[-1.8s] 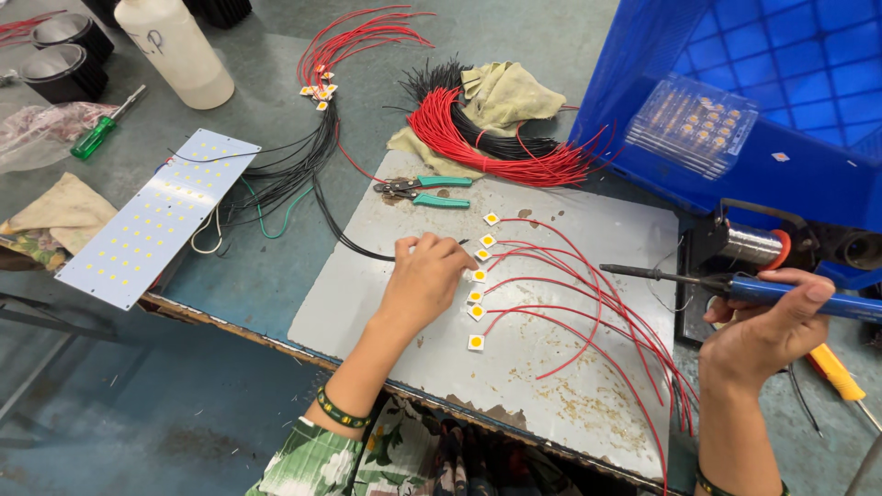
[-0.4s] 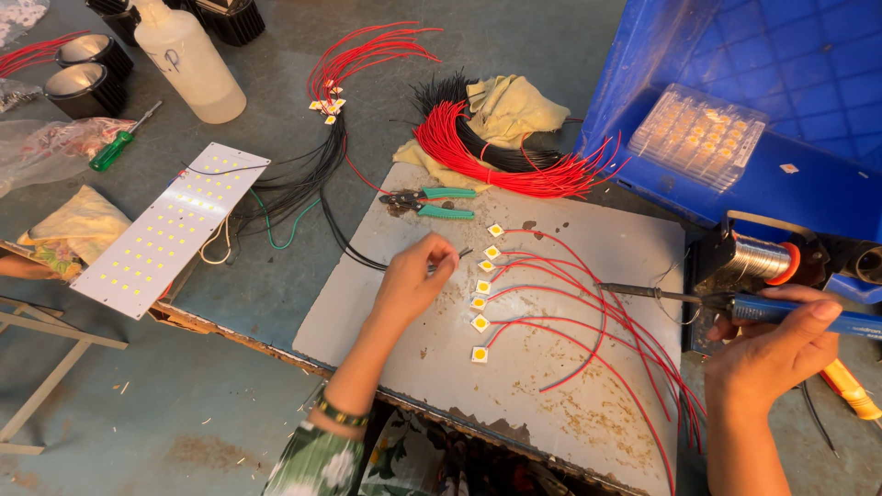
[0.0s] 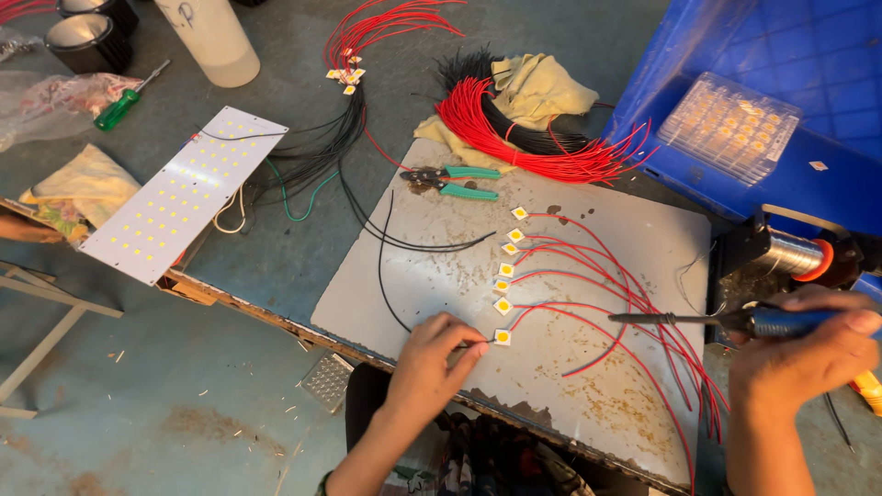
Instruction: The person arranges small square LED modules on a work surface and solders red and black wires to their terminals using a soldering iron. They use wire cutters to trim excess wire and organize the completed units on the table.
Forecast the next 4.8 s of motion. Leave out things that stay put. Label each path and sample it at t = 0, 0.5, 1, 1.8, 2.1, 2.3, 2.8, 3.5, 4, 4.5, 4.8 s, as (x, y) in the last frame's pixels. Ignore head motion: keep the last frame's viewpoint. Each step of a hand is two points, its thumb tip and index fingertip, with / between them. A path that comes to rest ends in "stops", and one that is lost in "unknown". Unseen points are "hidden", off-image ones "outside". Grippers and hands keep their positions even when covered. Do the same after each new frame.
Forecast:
blue-handled soldering iron: (758, 321) (630, 329) (592, 344) (581, 349) (579, 340) (580, 338) (575, 345) (572, 344) (569, 342) stops
short black wire: (386, 300) (384, 309) (380, 320) (383, 324) (387, 322) (388, 326) (385, 324) (380, 322) stops
left hand: (481, 348)/(475, 340) (492, 357)/(485, 348) (495, 366)/(488, 357) (497, 366)/(490, 360) (500, 360)/(491, 358) (504, 361)/(494, 358) (501, 363)/(491, 360) stops
right hand: (859, 330)/(788, 323) (638, 337)/(631, 313) (586, 347)/(583, 327) (570, 356)/(571, 332) (569, 348)/(573, 324) (570, 345)/(575, 322) (564, 355)/(568, 330) (560, 350)/(563, 332) (555, 342)/(561, 331) (545, 342)/(554, 331) (544, 336)/(554, 328)

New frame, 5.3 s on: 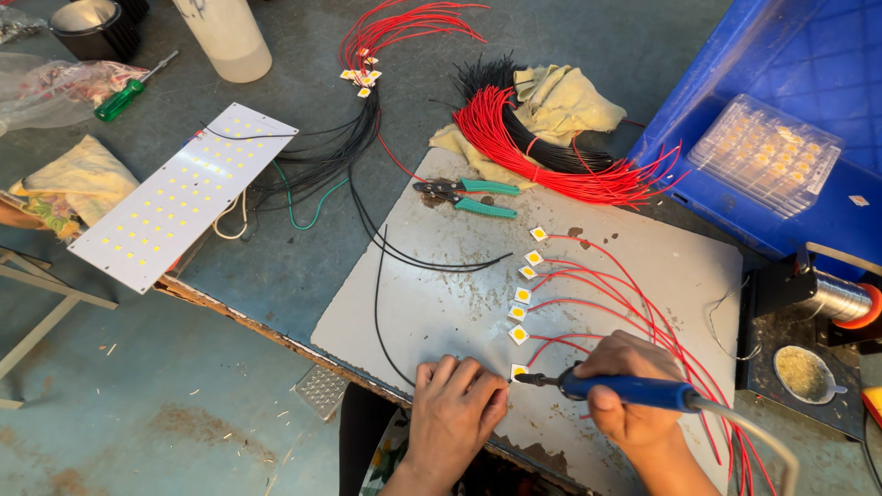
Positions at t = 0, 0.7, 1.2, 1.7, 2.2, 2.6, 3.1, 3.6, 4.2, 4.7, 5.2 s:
blue-handled soldering iron: (601, 387) (586, 395) (597, 395) (589, 415) (635, 402) (730, 355) (723, 345) (775, 329) (651, 352) (640, 355) (640, 355)
short black wire: (380, 339) (380, 342) (376, 348) (375, 350) (372, 351) (376, 360) (384, 370) stops
short black wire: (404, 260) (404, 260) (404, 260) (404, 260) (404, 260) (404, 260) (404, 260) (405, 279) (405, 297) stops
left hand: (506, 394)/(497, 387) (506, 395)/(497, 388) (507, 395)/(498, 391) (506, 392)/(497, 391) (506, 394)/(497, 390) (495, 377)/(488, 353) (482, 262)/(477, 254) (492, 300)/(488, 295) (511, 355)/(507, 346) stops
right hand: (587, 387)/(588, 370) (568, 397)/(576, 376) (581, 399)/(584, 376) (566, 417)/(572, 390) (633, 416)/(626, 374) (794, 375)/(757, 346) (758, 356)/(731, 333) (877, 338)/(793, 327) (659, 345)/(648, 337) (642, 347)/(633, 338) (641, 347)/(633, 338)

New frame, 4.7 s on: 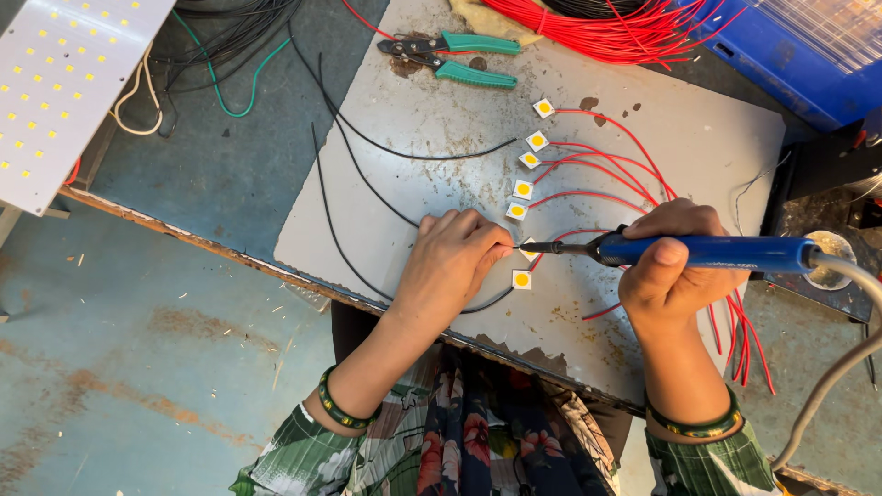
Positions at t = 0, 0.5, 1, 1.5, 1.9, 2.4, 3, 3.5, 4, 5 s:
blue-handled soldering iron: (659, 251) (659, 251) (657, 252) (650, 249) (651, 256) (653, 255) (704, 240) (740, 188) (739, 182) (730, 165)
short black wire: (391, 152) (391, 152) (391, 152) (391, 152) (391, 152) (391, 152) (391, 152) (391, 152) (388, 150) (359, 216)
left hand: (511, 253)/(503, 246) (513, 253)/(505, 245) (513, 252)/(505, 246) (513, 252)/(508, 245) (510, 249)/(506, 246) (512, 249)/(506, 245) (509, 247)/(504, 244) (505, 249)/(503, 245) (489, 149)/(483, 130) (498, 218)/(492, 210)
right hand: (667, 244)/(650, 230) (665, 244)/(650, 230) (664, 244)/(650, 230) (646, 231)/(642, 230) (654, 247)/(648, 231) (657, 245)/(652, 231) (764, 249)/(733, 221) (767, 210)/(767, 181) (763, 191)/(750, 173) (795, 128)/(721, 162)

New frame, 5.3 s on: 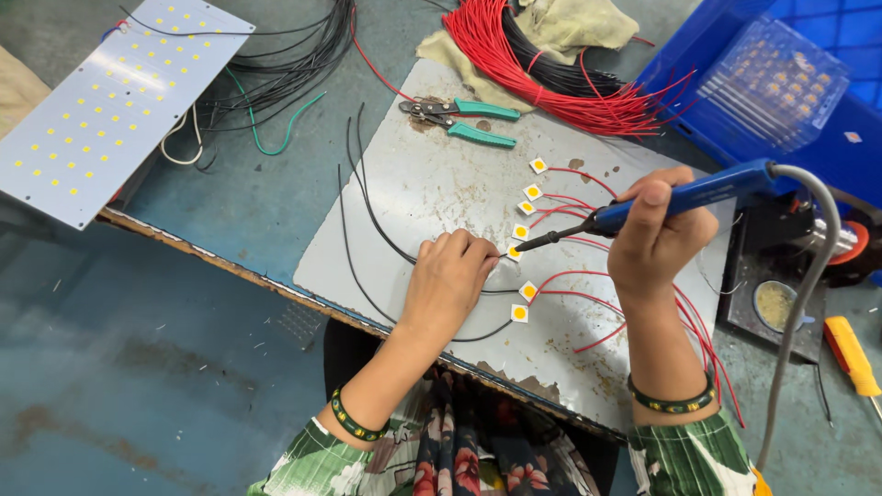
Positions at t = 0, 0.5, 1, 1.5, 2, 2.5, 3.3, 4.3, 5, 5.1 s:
blue-handled soldering iron: (641, 208) (619, 222) (607, 227) (604, 229) (603, 231) (601, 235) (605, 231) (589, 243) (621, 242) (621, 242)
right hand: (657, 186)/(627, 210) (626, 205)/(610, 215) (606, 209)/(596, 219) (601, 210)/(593, 220) (601, 215)/(594, 221) (595, 217)/(589, 224) (601, 214)/(599, 220) (578, 226)/(584, 232) (617, 233)/(615, 230) (617, 233)/(615, 228)

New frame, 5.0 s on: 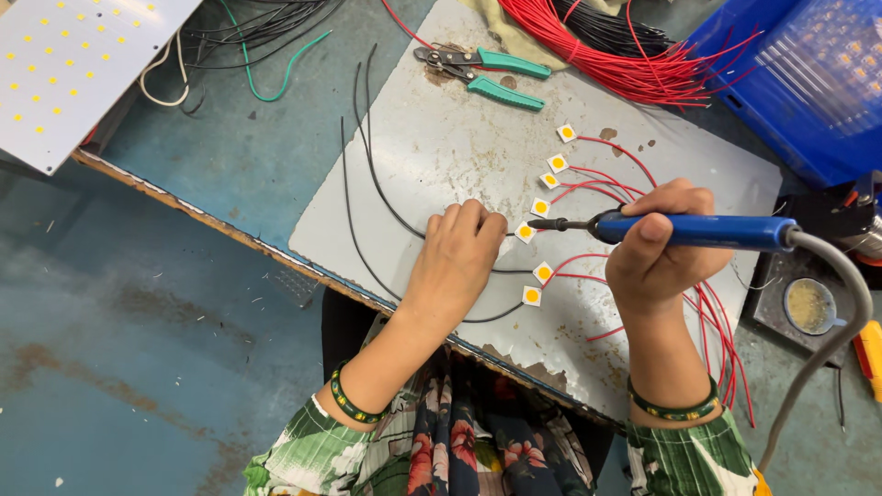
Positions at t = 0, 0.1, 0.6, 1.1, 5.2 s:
blue-handled soldering iron: (653, 229) (653, 229) (847, 150) outside hidden
short black wire: (383, 285) (383, 285) (383, 285) (376, 251) hidden
square LED module with red wire: (525, 231) (525, 231) (530, 244) (522, 254) hidden
left hand: (492, 240)/(499, 230) (492, 240)/(499, 230) (506, 259)/(509, 249) (442, 285)/(451, 269) unknown
right hand: (653, 219)/(646, 213) (653, 219)/(647, 212) outside/(855, 200) outside unknown

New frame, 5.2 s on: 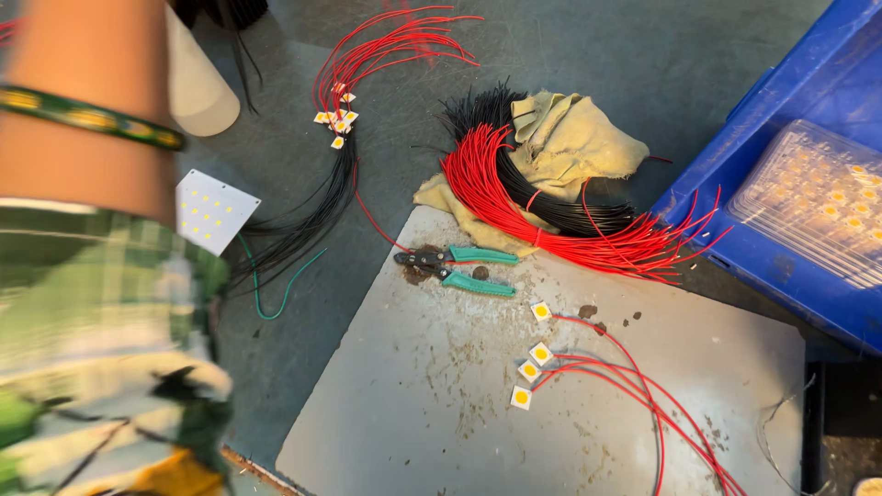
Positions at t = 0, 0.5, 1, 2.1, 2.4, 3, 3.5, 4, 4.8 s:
blue-handled soldering iron: hidden hidden (813, 487) outside outside outside outside outside outside
bunch of four LED modules with red wires: (533, 358) (533, 358) (533, 358) (533, 358) (533, 358) (527, 349) (536, 347) (512, 384) (513, 427)

